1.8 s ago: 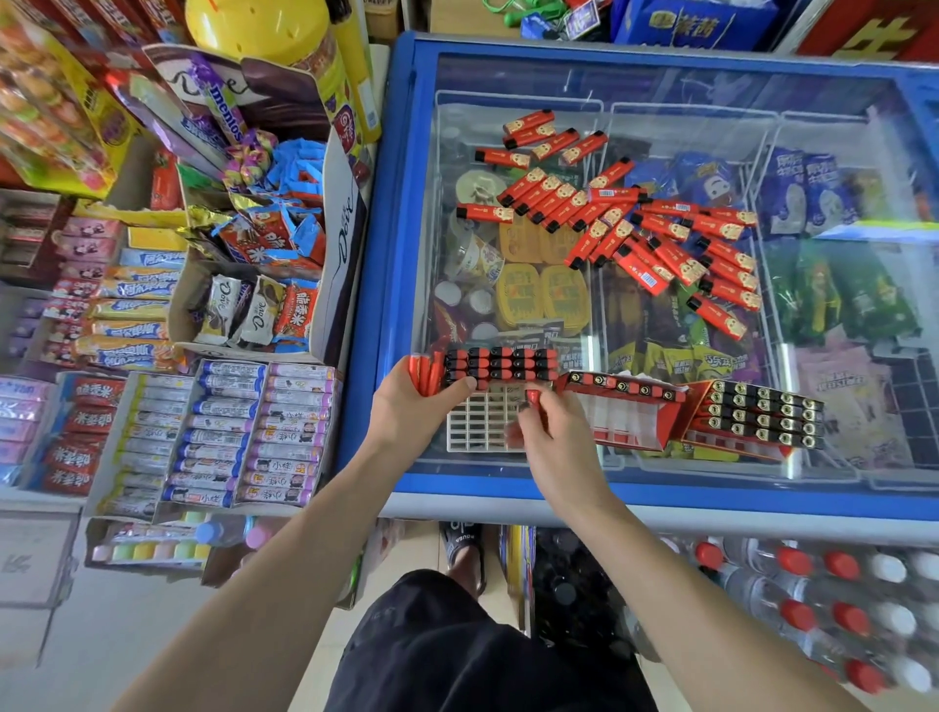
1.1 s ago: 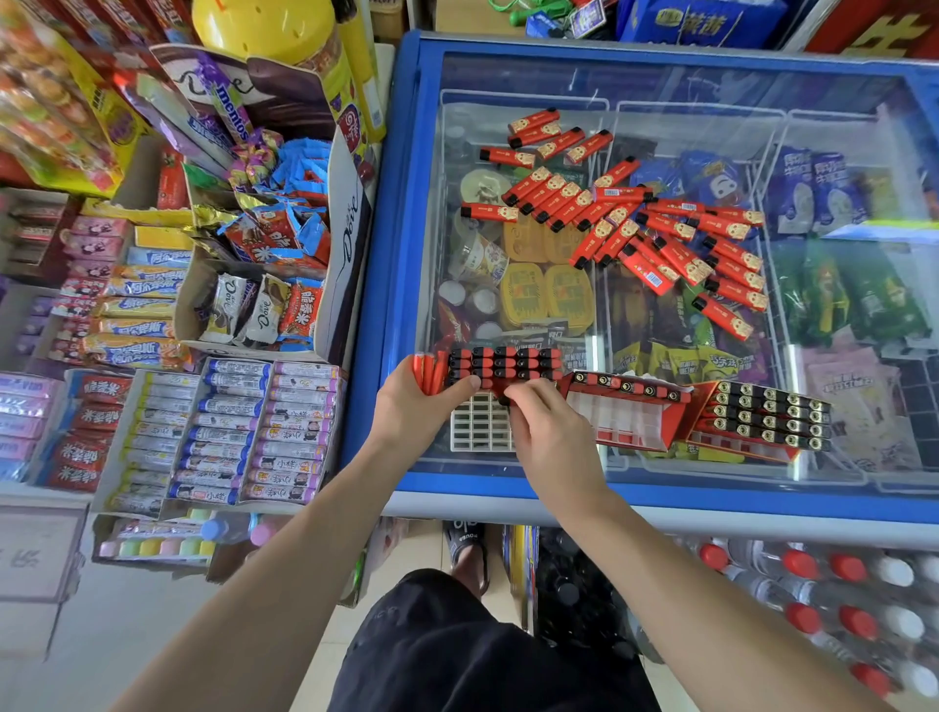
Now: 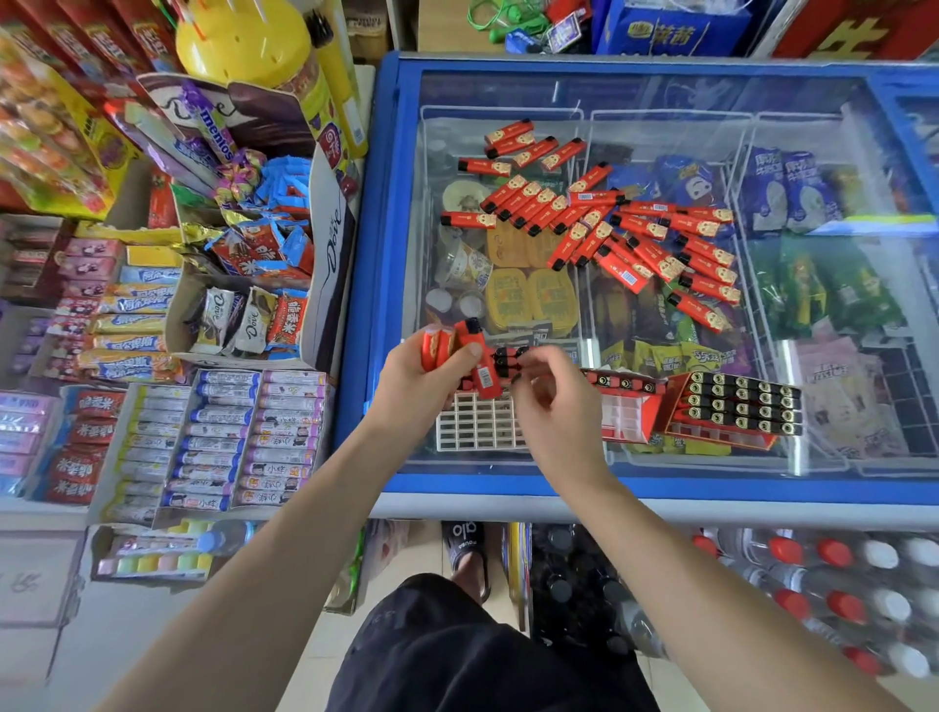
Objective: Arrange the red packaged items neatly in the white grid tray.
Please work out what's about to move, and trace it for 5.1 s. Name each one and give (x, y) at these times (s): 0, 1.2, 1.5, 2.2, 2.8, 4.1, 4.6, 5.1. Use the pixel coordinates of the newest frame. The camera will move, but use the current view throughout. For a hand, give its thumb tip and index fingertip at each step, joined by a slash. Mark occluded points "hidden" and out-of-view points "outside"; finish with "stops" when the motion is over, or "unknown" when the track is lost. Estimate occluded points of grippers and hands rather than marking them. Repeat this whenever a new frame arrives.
first bunch of red lighters: (439, 349) (458, 357) (459, 355) (460, 357) (465, 335) (528, 366) stops
red lighter: (480, 361) (537, 390) (503, 389) (502, 381) hidden hidden hidden hidden
red lighter: hidden hidden hidden hidden (479, 360) (551, 391) (554, 394) (561, 394)
left hand: (476, 345)/(464, 363) (479, 367)/(459, 362) (481, 365)/(459, 361) (483, 369)/(460, 362) (488, 325)/(495, 334) (535, 374)/(528, 352) stops
right hand: (522, 378)/(514, 364) (538, 383)/(544, 382) (525, 399)/(517, 386) (527, 402)/(518, 395) (504, 368)/(510, 341) (565, 382)/(562, 370) (568, 379)/(562, 359) (575, 382)/(572, 364)

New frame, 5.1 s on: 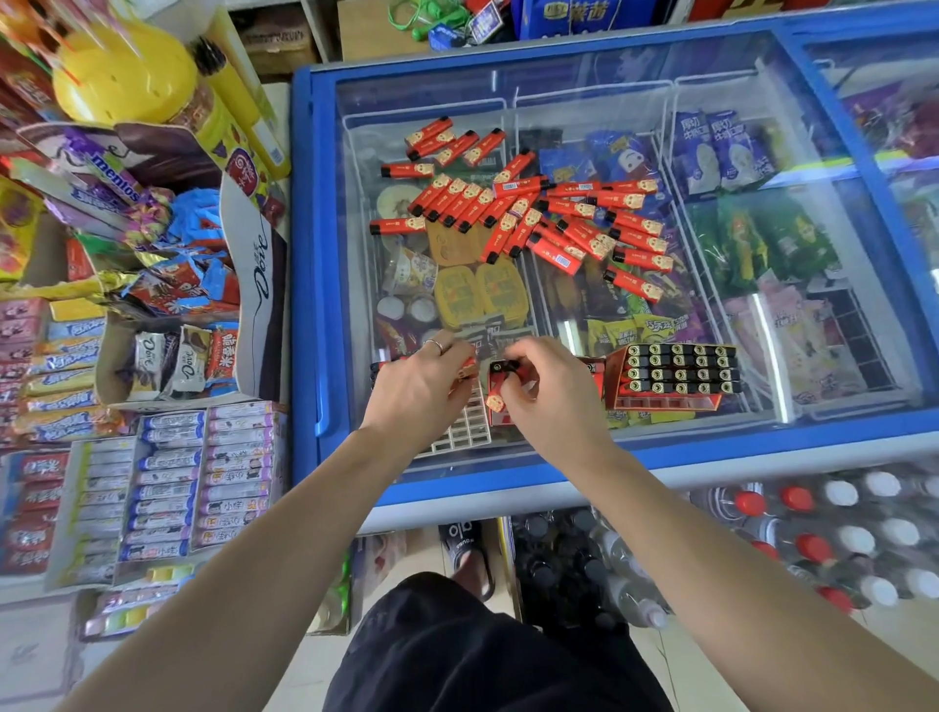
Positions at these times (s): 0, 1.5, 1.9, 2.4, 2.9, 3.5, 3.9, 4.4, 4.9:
third bunch of red lighters: (568, 245) (568, 245) (568, 245) (568, 245) (568, 245) (568, 245) (568, 245) (539, 246) (539, 247)
red lighter: hidden (400, 369) (385, 374) (397, 413) (392, 403) hidden hidden hidden hidden
left hand: (468, 373)/(465, 357) (379, 366)/(367, 363) (373, 406)/(359, 388) (360, 383)/(359, 388) (379, 381)/(375, 380) (367, 281)/(370, 284) (399, 242)/(389, 208) (412, 206)/(400, 189) (476, 236)/(432, 193)
right hand: (511, 374)/(505, 356) (485, 384)/(473, 374) (399, 370)/(400, 347) (410, 424)/(408, 419) (417, 420)/(405, 411) (408, 346)/(409, 348) (518, 277)/(555, 207) (521, 264)/(552, 228) (526, 259)/(548, 236)

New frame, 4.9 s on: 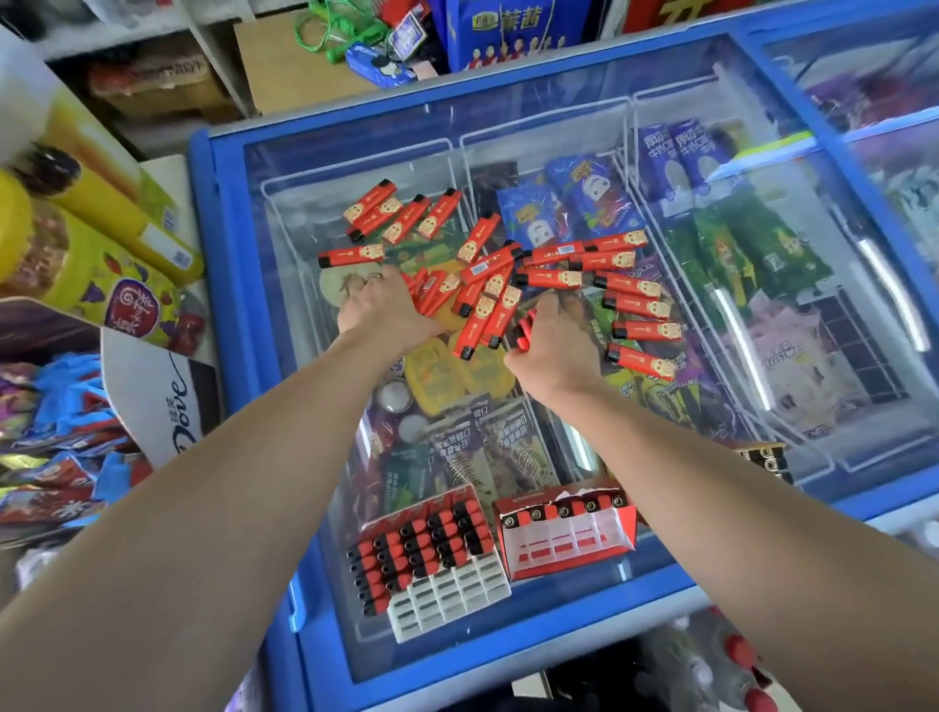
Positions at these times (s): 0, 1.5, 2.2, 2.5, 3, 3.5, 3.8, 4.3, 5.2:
second bunch of red lighters: (425, 291) (321, 588) (341, 574) (350, 572) (372, 591) (373, 624) (362, 640) (332, 579) (371, 572)
third bunch of red lighters: (527, 330) (483, 558) (442, 605) (434, 605) (485, 551) (512, 600) (524, 623) (485, 582) (491, 546)
red lighter: hidden (408, 620) (402, 586) (399, 584) hidden hidden hidden hidden hidden
red lighter: hidden hidden hidden hidden (447, 615) (443, 622) (432, 650) (442, 598) hidden
left hand: (450, 326)/(388, 278) (359, 611)/(337, 624) (374, 592)/(352, 600) (382, 586)/(360, 598) (412, 616)/(396, 611) (426, 654)/(417, 652) (417, 657)/(404, 663) (366, 599)/(351, 602) (408, 598)/(389, 601)
right hand: (515, 350)/(535, 317) (441, 590)/(430, 577) (448, 599)/(423, 589) (438, 598)/(422, 593) (438, 566)/(441, 546) (452, 586)/(421, 559) (461, 607)/(430, 602) (452, 608)/(452, 587) (445, 557)/(456, 564)

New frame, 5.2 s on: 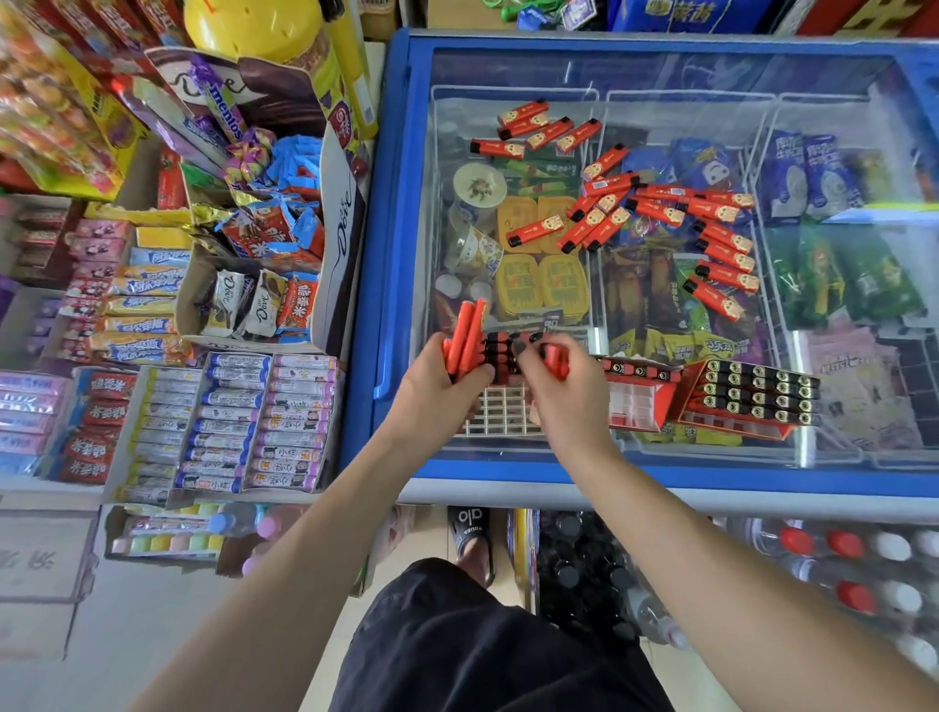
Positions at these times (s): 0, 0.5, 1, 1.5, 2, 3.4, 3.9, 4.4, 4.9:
second bunch of red lighters: (465, 339) (516, 353) (473, 343) (455, 335) (478, 333) (457, 330) (449, 337) (451, 336) (422, 333)
third bunch of red lighters: (555, 358) (578, 343) (608, 350) (539, 397) (572, 362) (587, 360) hidden hidden hidden
red lighter: hidden (544, 370) (538, 367) (520, 382) hidden hidden hidden hidden hidden
left hand: (486, 365)/(470, 365) (542, 384)/(526, 381) (497, 372)/(483, 366) (471, 361)/(455, 359) (497, 361)/(482, 357) (478, 357)/(465, 353) (468, 364)/(454, 358) (471, 363)/(458, 358) (444, 358)/(430, 358)
right hand: (521, 347)/(525, 361) (547, 319)/(540, 346) (565, 352)/(566, 338) (529, 394)/(523, 380) (541, 351)/(539, 339) (561, 360)/(549, 344) (551, 387)/(548, 376) (557, 388)/(548, 380) (538, 377)/(521, 351)

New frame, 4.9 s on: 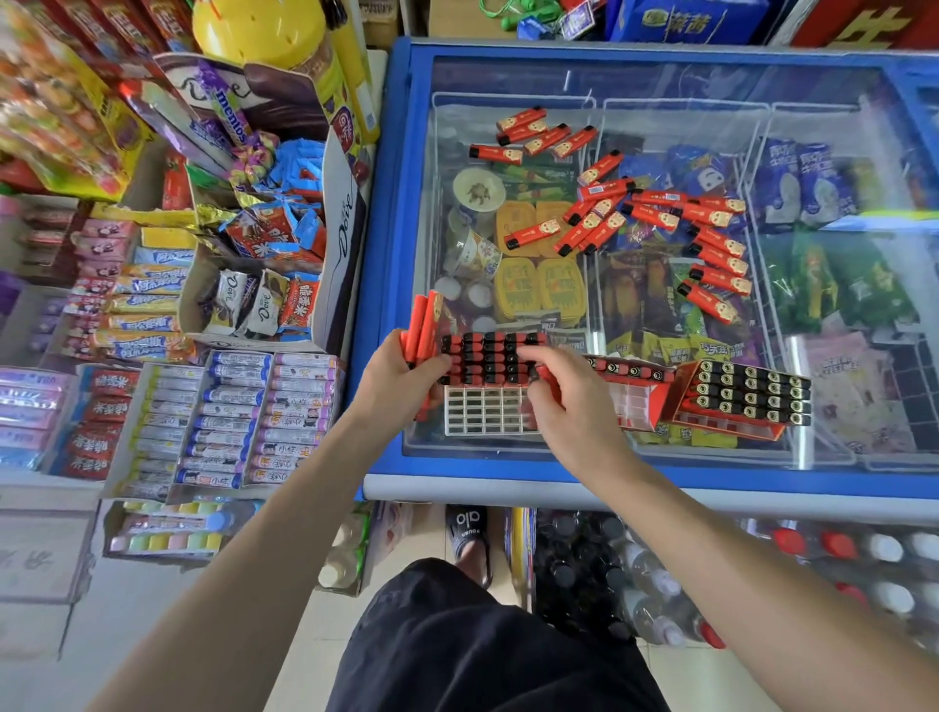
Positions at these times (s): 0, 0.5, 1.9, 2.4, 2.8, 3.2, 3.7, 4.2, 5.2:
second bunch of red lighters: (421, 332) (410, 346) (441, 326) (468, 327) (418, 331) (431, 340) (432, 343) (439, 339) (445, 354)
red lighter: (547, 380) (468, 390) hidden hidden hidden hidden hidden hidden hidden
red lighter: hidden hidden hidden (502, 316) (503, 358) (496, 397) (469, 386) hidden hidden
red lighter: hidden hidden hidden hidden hidden hidden hidden (447, 335) (541, 394)
left hand: (443, 356)/(429, 357) (429, 370)/(416, 370) (460, 352)/(447, 351) (495, 337)/(476, 364) (438, 343)/(424, 354) (446, 355)/(426, 360) (448, 358)/(431, 361) (465, 352)/(433, 357) (475, 356)/(450, 359)
right hand: (535, 375)/(518, 350) (480, 394)/(472, 379) (500, 345)/(493, 330) (495, 318)/(482, 321) (516, 366)/(514, 355) (506, 394)/(501, 377) (491, 397)/(483, 389) (490, 362)/(487, 348) (546, 395)/(536, 386)

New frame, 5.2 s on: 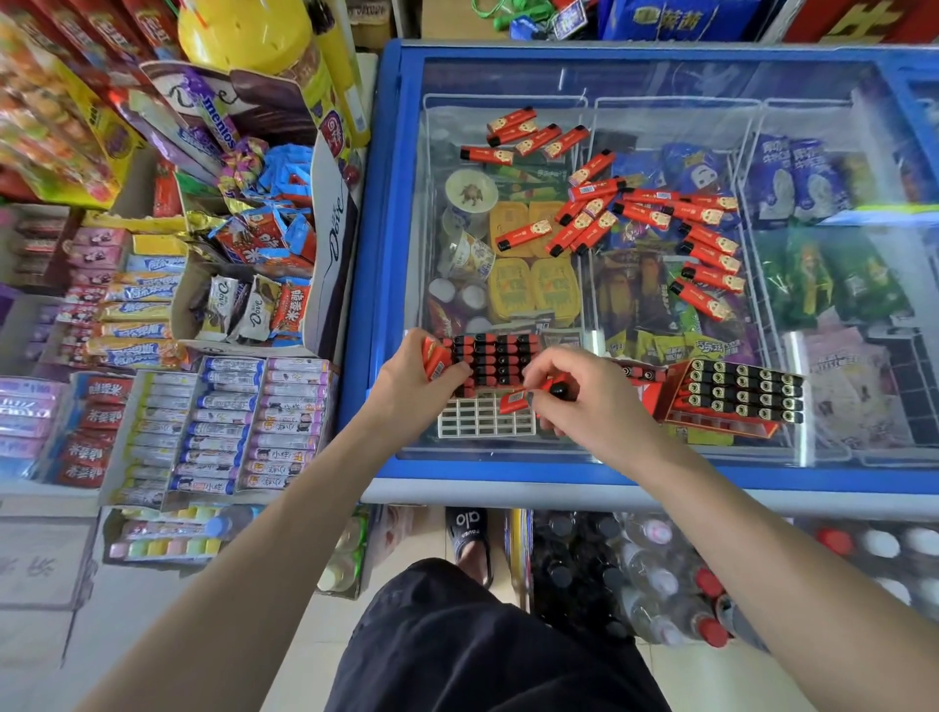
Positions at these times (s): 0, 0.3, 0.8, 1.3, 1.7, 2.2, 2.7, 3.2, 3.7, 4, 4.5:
second bunch of red lighters: (436, 357) (437, 355) (437, 358) (439, 361) (440, 334) (440, 351) hidden hidden hidden hidden hidden
red lighter: (531, 396) (500, 402) (484, 389) hidden hidden hidden hidden hidden hidden hidden hidden
red lighter: hidden hidden hidden hidden (472, 358) (532, 384) (511, 382) hidden hidden hidden hidden
red lighter: hidden hidden hidden hidden hidden hidden (458, 374) (503, 360) (546, 384) (534, 389) hidden
left hand: (465, 358)/(441, 362) (465, 371)/(442, 354) (464, 382)/(440, 354) (461, 326)/(450, 349) (469, 317)/(461, 340) (441, 341)/(446, 353) (453, 341)/(449, 344) (474, 367)/(467, 358) (495, 377)/(489, 329) (499, 385)/(497, 332) (543, 323)/(531, 278)
right hand: (536, 397)/(526, 388) (508, 406)/(498, 394) (506, 423)/(493, 399) (499, 384)/(495, 363) (499, 394)/(478, 367) (536, 384)/(527, 365) (528, 402)/(513, 384) (538, 367)/(529, 348) (550, 391)/(548, 383) (537, 405)/(531, 395) (574, 356)/(576, 342)

